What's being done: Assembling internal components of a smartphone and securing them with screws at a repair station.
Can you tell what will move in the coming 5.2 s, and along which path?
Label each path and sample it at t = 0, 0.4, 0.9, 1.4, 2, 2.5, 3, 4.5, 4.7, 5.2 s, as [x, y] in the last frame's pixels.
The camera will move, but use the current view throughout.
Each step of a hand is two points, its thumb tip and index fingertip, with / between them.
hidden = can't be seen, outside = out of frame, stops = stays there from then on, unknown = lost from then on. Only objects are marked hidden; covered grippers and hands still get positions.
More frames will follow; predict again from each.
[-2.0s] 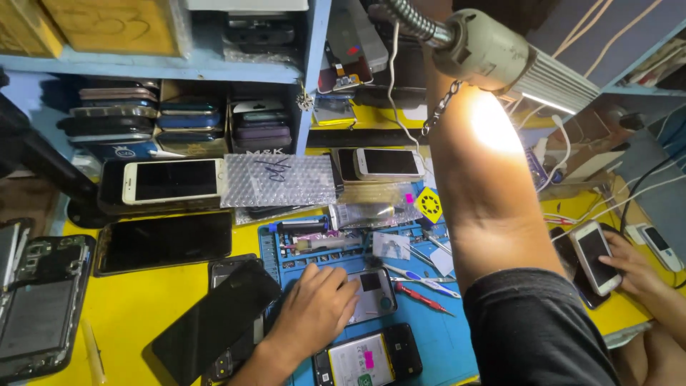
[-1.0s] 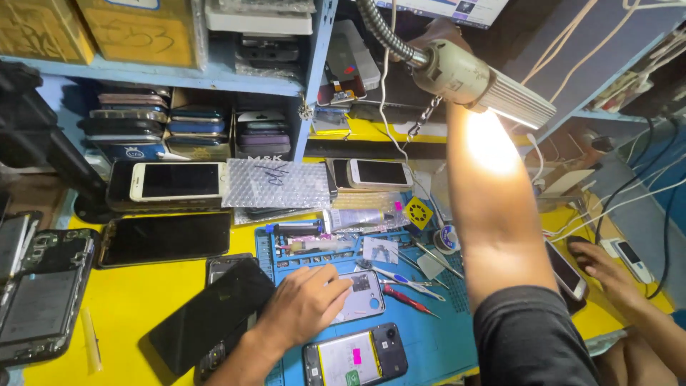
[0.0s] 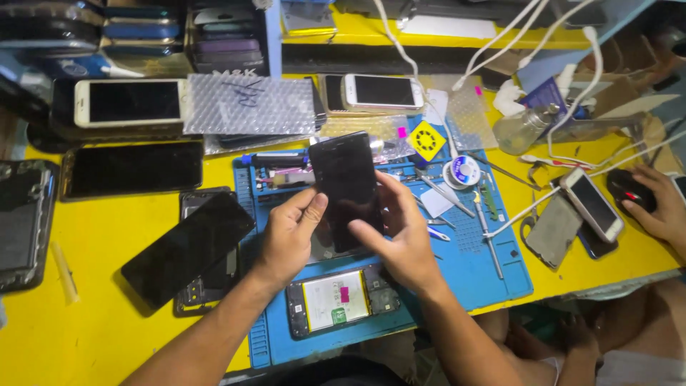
black smartphone with house wallpaper: [347, 191] [345, 198] [352, 207] [352, 208] [507, 245] [536, 262] [567, 261] hidden hidden hidden
red precision screwdriver: [405, 240] [405, 240] [405, 240] [405, 240] [405, 240] [405, 240] [405, 240] [425, 262] [404, 258] [399, 254]
left hand: [324, 198]/[311, 226] [314, 199]/[331, 212] [322, 206]/[314, 233] [321, 206]/[328, 227] [321, 211]/[321, 208] [328, 236]/[325, 240] [332, 228]/[324, 227] [367, 268]/[364, 259] stops
right hand: [353, 225]/[372, 174] [375, 218]/[380, 193] [345, 252]/[351, 200] [382, 214]/[354, 206] [522, 264]/[499, 242] [558, 283]/[500, 262] [593, 278]/[535, 258] [416, 276]/[442, 242] [410, 276]/[429, 245] [402, 271]/[419, 242]

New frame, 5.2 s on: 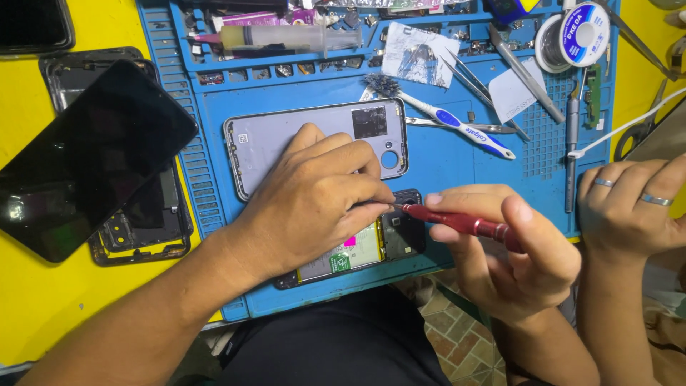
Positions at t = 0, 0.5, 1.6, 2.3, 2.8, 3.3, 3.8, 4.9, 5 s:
red precision screwdriver: [461, 223] [419, 224] [401, 214] [402, 211] [397, 212] [395, 212] [397, 216] [523, 189] [522, 190]
SIM card tray: hidden hidden hidden [328, 158] [340, 157] [327, 149] [322, 142] hidden hidden
left hand: [392, 206]/[386, 202] [367, 210]/[385, 201] [318, 144]/[323, 149] [290, 153]/[271, 193] [289, 161]/[283, 198] [287, 142]/[282, 182] [302, 139]/[284, 176] [293, 146]/[289, 160] [311, 150]/[299, 154]
right hand: [450, 233]/[515, 214] [431, 231]/[442, 230] [412, 232]/[430, 215] [403, 219]/[425, 213] [398, 216]/[416, 218] [406, 212]/[416, 215] [407, 218]/[411, 218] [487, 179]/[575, 159] [484, 184]/[571, 160]

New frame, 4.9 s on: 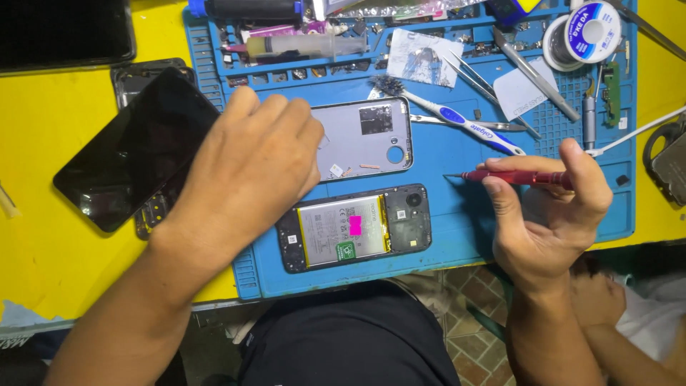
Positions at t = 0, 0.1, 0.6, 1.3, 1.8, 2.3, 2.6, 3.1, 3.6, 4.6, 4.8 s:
red precision screwdriver: [514, 177] [512, 178] [467, 228] [425, 225] [410, 230] [405, 215] [401, 215] [404, 217] [399, 217] [429, 245] [441, 254]
left hand: [304, 140]/[300, 153] [318, 144]/[307, 147] [397, 216]/[393, 209] [386, 213]/[386, 213] [377, 213]/[374, 217] [325, 138]/[305, 148] [327, 157]/[321, 174] [338, 146]/[339, 175] [383, 195]/[360, 186] [392, 231]/[376, 226] [392, 240]/[380, 235]
right hand: [490, 174]/[568, 147] [486, 179]/[564, 148] [454, 235]/[523, 224] [444, 227]/[454, 225] [402, 233]/[414, 238] [408, 218]/[418, 209] [402, 226]/[418, 213] [402, 225]/[417, 211] [398, 224]/[408, 215] [426, 247]/[461, 246] [433, 256]/[482, 258]

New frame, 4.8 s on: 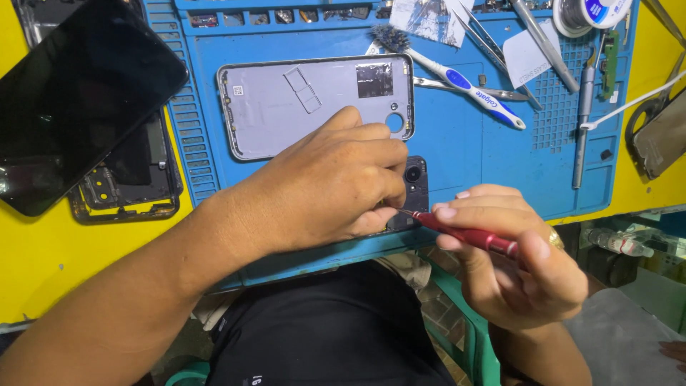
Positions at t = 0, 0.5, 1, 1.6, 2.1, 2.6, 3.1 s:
red precision screwdriver: [467, 233] [442, 240] [422, 232] [424, 228] [425, 227] [418, 224] [412, 227]
left hand: [393, 216]/[381, 211] [379, 226]/[370, 222] [382, 201]/[371, 202] [396, 198]/[384, 175] [364, 134]/[358, 124] [320, 135]/[316, 147] [324, 126]/[324, 145]
right hand: [446, 234]/[537, 238] [432, 235]/[474, 253] [412, 250]/[448, 253] [425, 243]/[455, 230] [428, 244]/[456, 229] [426, 234]/[443, 223] [412, 236]/[424, 233]

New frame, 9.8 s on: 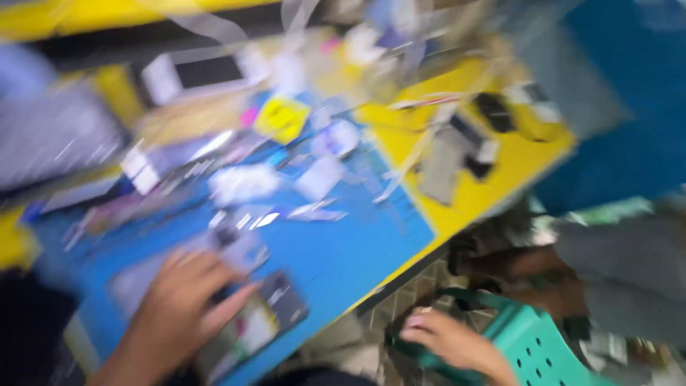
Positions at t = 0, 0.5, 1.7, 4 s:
red precision screwdriver: hidden [338, 300] [318, 296] hidden
left hand: [252, 290]/[244, 284] [306, 302]/[300, 301] [304, 296]/[307, 291] unknown
right hand: [400, 332]/[408, 340] [344, 309]/[358, 285] [331, 300]/[324, 297] [354, 313]/[321, 289]

